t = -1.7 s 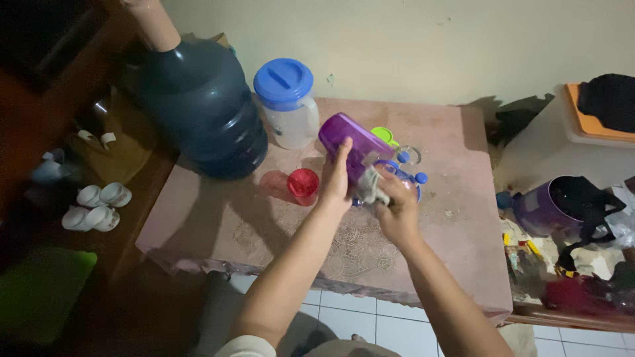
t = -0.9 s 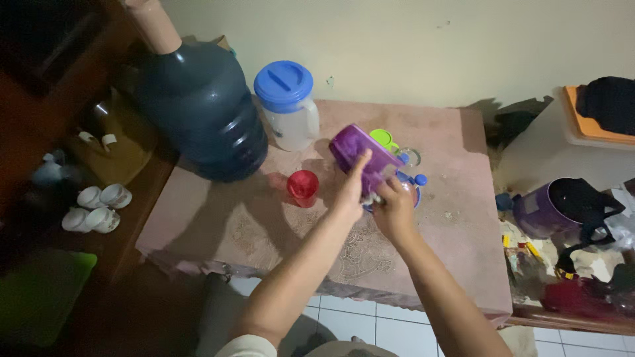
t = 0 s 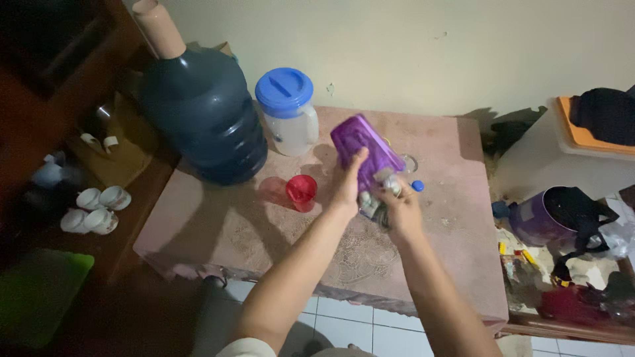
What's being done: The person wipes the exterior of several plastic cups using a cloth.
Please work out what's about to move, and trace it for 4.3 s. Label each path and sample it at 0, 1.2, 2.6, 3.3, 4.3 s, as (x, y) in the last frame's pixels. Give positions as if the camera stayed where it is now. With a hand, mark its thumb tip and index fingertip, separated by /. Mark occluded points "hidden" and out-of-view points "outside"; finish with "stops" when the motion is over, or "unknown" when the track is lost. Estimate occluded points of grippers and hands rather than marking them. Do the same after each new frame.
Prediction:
purple translucent plastic cup: (366, 152) (367, 160) (370, 174) (370, 174) (357, 156)
checkered cloth: (378, 197) (399, 145) (392, 139) (397, 146) (388, 160)
left hand: (362, 154)/(363, 148) (373, 167)/(359, 150) (368, 168)/(367, 166) (365, 166)/(372, 167) (347, 152)/(352, 149)
right hand: (379, 192)/(376, 180) (395, 187)/(392, 153) (381, 167)/(386, 139) (383, 175)/(392, 140) (375, 197)/(380, 167)

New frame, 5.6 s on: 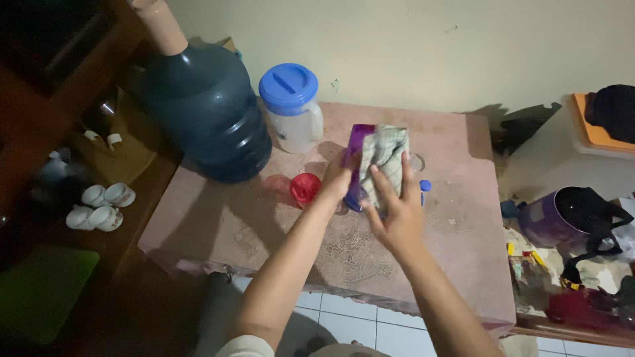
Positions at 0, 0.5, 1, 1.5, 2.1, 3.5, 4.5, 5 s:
purple translucent plastic cup: (363, 159) (356, 152) (372, 167) (372, 166) (369, 157) (361, 159) (363, 163) (373, 167)
checkered cloth: (384, 159) (383, 152) (402, 128) (403, 142) (405, 157) (393, 146) (390, 146) (403, 147)
left hand: (357, 150)/(365, 161) (346, 147)/(360, 150) (366, 159)/(372, 160) (363, 159)/(372, 161) (346, 147)/(347, 143) (349, 147)/(367, 150) (379, 187)/(359, 141) (377, 193)/(366, 147)
right hand: (358, 205)/(373, 170) (367, 187)/(373, 161) (385, 152)/(392, 125) (382, 168)/(393, 140) (374, 189)/(398, 155) (396, 181)/(387, 147) (412, 176)/(405, 134) (417, 176)/(411, 137)

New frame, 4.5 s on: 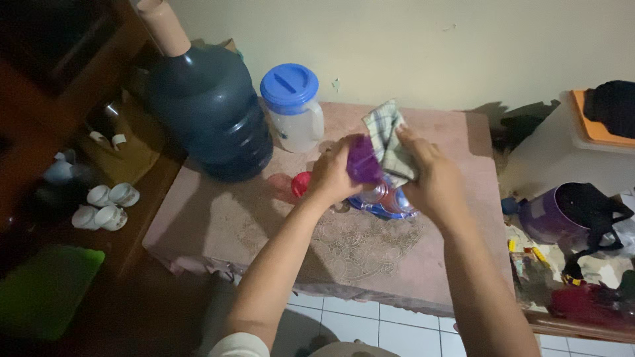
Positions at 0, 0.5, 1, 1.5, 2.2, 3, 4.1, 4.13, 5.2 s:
purple translucent plastic cup: (363, 161) (373, 165) (364, 159) (345, 146) (347, 151) (361, 147) (367, 148) (370, 151) (345, 136)
checkered cloth: (390, 143) (403, 145) (402, 153) (399, 186) (374, 176) (378, 180) (385, 185) (390, 184) (366, 181)
left hand: (379, 184)/(360, 139) (377, 191)/(366, 145) (377, 174)/(358, 136) (321, 133)/(348, 142) (330, 141)/(353, 145) (358, 136)/(356, 141) (369, 138)/(357, 143) (368, 140)/(360, 144) (323, 125)/(341, 129)
right hand: (411, 172)/(404, 131) (417, 173)/(410, 134) (406, 194)/(408, 150) (409, 199)/(408, 187) (378, 210)/(384, 169) (380, 190)/(376, 170) (381, 190)/(382, 168) (383, 187)/(382, 167) (371, 197)/(372, 168)

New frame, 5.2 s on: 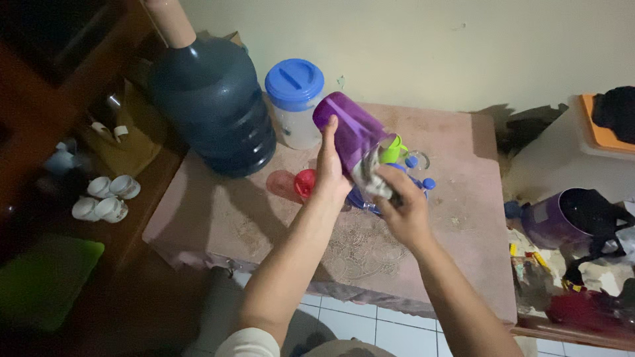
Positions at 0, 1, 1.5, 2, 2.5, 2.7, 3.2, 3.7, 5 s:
purple translucent plastic cup: (350, 132) (370, 137) (375, 145) (364, 136) (356, 134) (370, 139) (357, 136) (374, 146) (386, 172)
checkered cloth: (371, 178) (388, 171) (389, 180) (374, 176) (369, 177) (378, 180) (377, 181) (367, 195) (350, 167)
left hand: (329, 120)/(346, 125) (358, 140)/(361, 135) (363, 143)/(365, 143) (340, 137)/(355, 134) (336, 137)/(361, 137) (358, 145)/(365, 136) (343, 143)/(360, 149) (375, 160)/(375, 145) (365, 170)/(366, 158)
right hand: (376, 195)/(378, 166) (385, 176)/(387, 157) (383, 186)/(384, 164) (375, 192)/(375, 169) (373, 194)/(378, 167) (375, 189)/(378, 164) (381, 189)/(381, 170) (400, 182)/(425, 169) (408, 178)/(405, 167)

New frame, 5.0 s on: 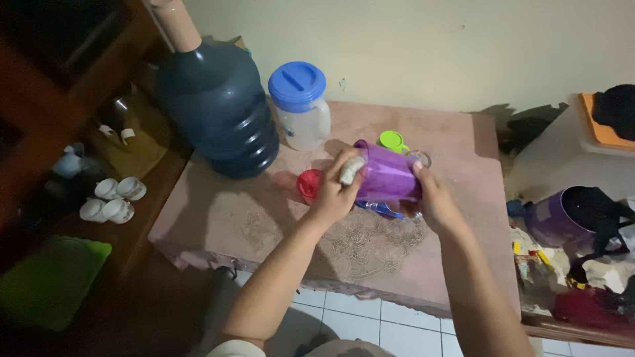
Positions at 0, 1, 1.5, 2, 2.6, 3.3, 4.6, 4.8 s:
purple translucent plastic cup: (387, 174) (383, 187) (360, 174) (370, 181) (354, 173) (351, 175) (349, 165) (346, 168)
checkered cloth: (351, 170) (366, 187) (325, 161) (337, 170) (365, 150) (437, 141) (382, 160) (373, 153)
left hand: (366, 172)/(367, 161) (389, 215)/(368, 168) (327, 143)/(330, 169) (349, 167)/(343, 162) (366, 201)/(337, 146) (363, 202)/(338, 149) (342, 152)/(336, 151) (353, 153)/(341, 150)
right hand: (409, 179)/(406, 169) (402, 166)/(374, 185) (369, 201)/(392, 160) (398, 168)/(381, 173) (391, 173)/(404, 153) (446, 156)/(468, 127) (370, 192)/(382, 166) (370, 192)/(372, 164)

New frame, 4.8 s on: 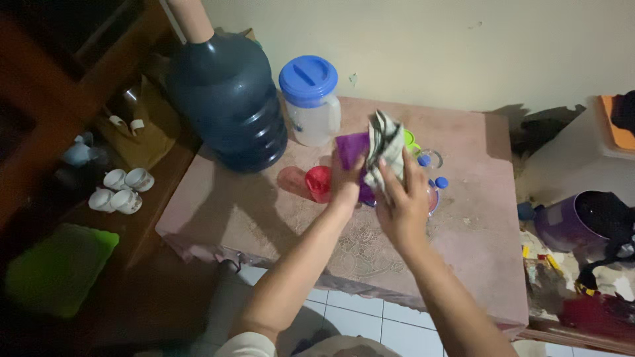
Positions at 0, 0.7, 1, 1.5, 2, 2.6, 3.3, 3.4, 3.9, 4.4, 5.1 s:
purple translucent plastic cup: (356, 164) (360, 153) (367, 156) (368, 162) (346, 145) (339, 159) (342, 161) (347, 163) (338, 166) (275, 166) (252, 197)
checkered cloth: (385, 150) (392, 145) (402, 129) (387, 134) (385, 160) (369, 161) (373, 152) (385, 141) (369, 149) (387, 166) (398, 172)
left hand: (364, 149)/(350, 145) (356, 143)/(358, 147) (365, 154)/(365, 154) (367, 158)/(371, 156) (324, 142)/(345, 142) (330, 144)/(372, 142) (351, 148)/(371, 146) (342, 152)/(371, 157) (332, 149)/(364, 153) (295, 171)/(258, 163) (270, 204)/(240, 197)
right hand: (380, 189)/(384, 161) (388, 189)/(395, 158) (397, 168)/(407, 143) (400, 187)/(394, 150) (382, 197)/(393, 166) (371, 201)/(371, 176) (371, 196)/(374, 171) (385, 184)/(387, 160) (371, 190)/(370, 166) (386, 185)/(391, 170) (398, 189)/(400, 181)

